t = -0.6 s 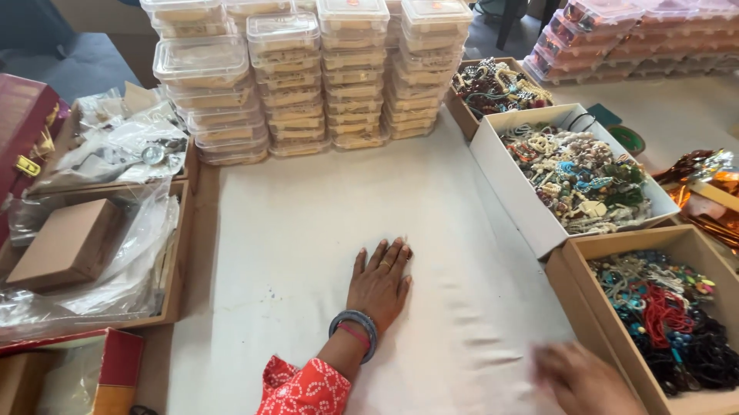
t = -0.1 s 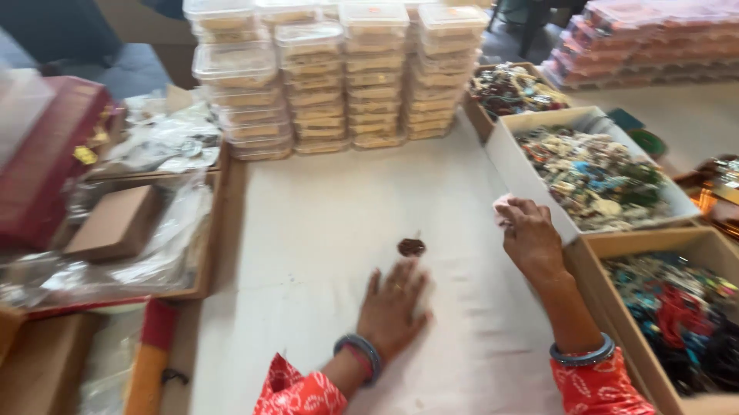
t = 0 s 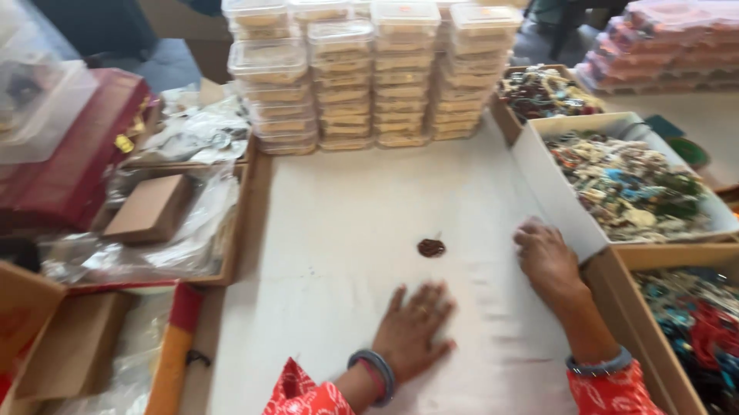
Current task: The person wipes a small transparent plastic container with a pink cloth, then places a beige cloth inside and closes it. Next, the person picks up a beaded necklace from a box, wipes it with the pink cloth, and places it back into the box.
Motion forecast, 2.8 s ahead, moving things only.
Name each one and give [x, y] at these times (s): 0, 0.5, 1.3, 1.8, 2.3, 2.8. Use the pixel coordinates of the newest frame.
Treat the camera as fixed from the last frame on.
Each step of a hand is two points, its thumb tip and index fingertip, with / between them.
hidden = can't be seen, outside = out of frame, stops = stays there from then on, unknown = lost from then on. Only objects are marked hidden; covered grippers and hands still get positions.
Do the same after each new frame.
pink cloth: [530, 228] [557, 273] stops
small clear plastic bag: hidden hidden hidden hidden [96, 318] [367, 252]
left hand: [450, 342]/[448, 298] outside/[482, 402] outside/[87, 392] [137, 313]/[113, 324] [90, 309]/[89, 321] [343, 243]/[347, 240]
right hand: [523, 243]/[516, 233] [446, 248]/[442, 231] [394, 247]/[391, 224] [395, 249]/[392, 228] [396, 251]/[393, 229] [392, 270]/[379, 267]

